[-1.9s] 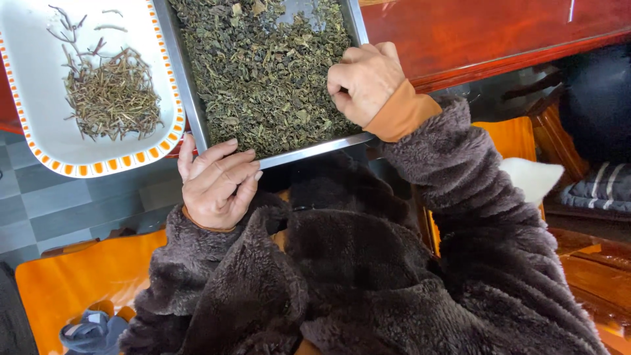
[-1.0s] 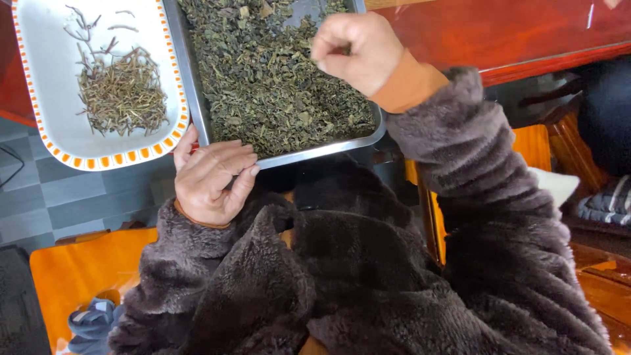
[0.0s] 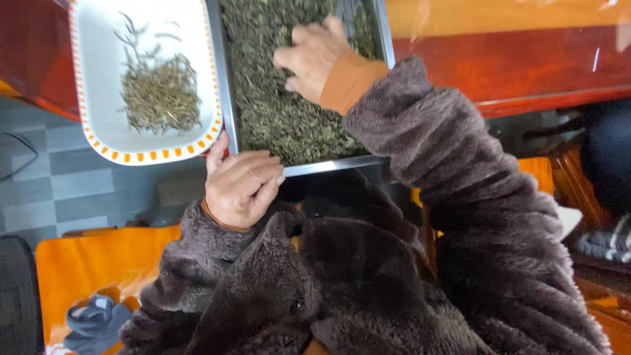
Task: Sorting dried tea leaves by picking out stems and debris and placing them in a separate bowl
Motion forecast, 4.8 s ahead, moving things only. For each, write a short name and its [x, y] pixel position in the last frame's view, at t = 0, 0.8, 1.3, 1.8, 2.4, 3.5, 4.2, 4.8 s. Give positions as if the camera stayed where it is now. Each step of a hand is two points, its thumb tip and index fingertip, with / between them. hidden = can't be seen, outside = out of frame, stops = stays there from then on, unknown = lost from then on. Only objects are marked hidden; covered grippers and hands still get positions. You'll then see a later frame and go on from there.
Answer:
thin dried tea stem: hidden hidden hidden hidden hidden [356, 62] [345, 67] [322, 92]
left hand: [279, 173]/[281, 174] [258, 141]/[256, 149] [241, 145]/[243, 148] [279, 117]/[279, 109] [239, 105]/[239, 108] [223, 130]/[211, 115] [223, 131]/[213, 117] [327, 92]/[319, 99]
right hand: [287, 88]/[284, 72] [332, 60]/[341, 52] [317, 86]/[310, 93] [323, 72]/[327, 75] [295, 57]/[304, 52] [349, 53]/[352, 62] [346, 63]/[346, 67] [317, 92]/[327, 91]

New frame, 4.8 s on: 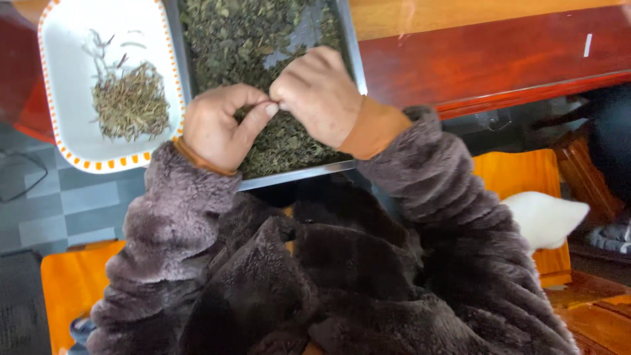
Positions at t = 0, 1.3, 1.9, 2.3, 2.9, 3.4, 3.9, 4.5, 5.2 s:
thin dried tea stem: [274, 103] [136, 98] hidden hidden hidden hidden hidden hidden hidden
thin dried tea stem: hidden hidden [260, 96] [264, 102] [137, 92] hidden hidden hidden hidden
left hand: [274, 103]/[269, 109] [131, 96]/[126, 103] [244, 98]/[242, 94] [261, 100]/[257, 102] [127, 89]/[133, 92] [212, 61]/[205, 68] [267, 95]/[270, 91] [219, 93]/[224, 74] [255, 116]/[257, 107]
right hand: [273, 102]/[281, 100] [273, 90]/[264, 98] [266, 95]/[267, 96] [267, 103]/[266, 104] [311, 53]/[314, 55] [326, 63]/[320, 55] [326, 70]/[319, 63] [321, 92]/[331, 98] [323, 109]/[323, 117]

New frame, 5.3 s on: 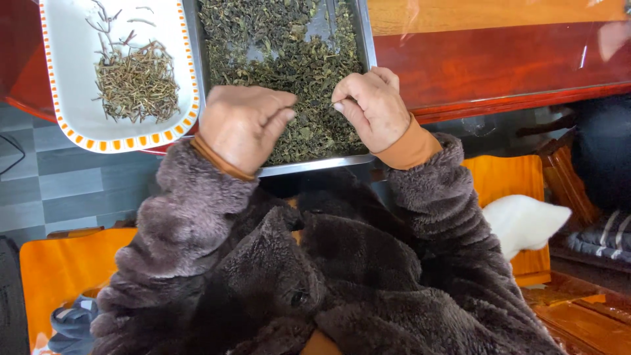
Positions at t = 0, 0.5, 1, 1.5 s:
thin dried tea stem: [330, 106] [315, 111] [171, 72] [174, 77]
left hand: [298, 108]/[298, 100] [307, 108]/[306, 123] [155, 62]/[170, 76] [163, 67]/[161, 70]
right hand: [339, 98]/[339, 106] [321, 108]/[317, 105] [347, 49]/[344, 58] [337, 52]/[337, 56]

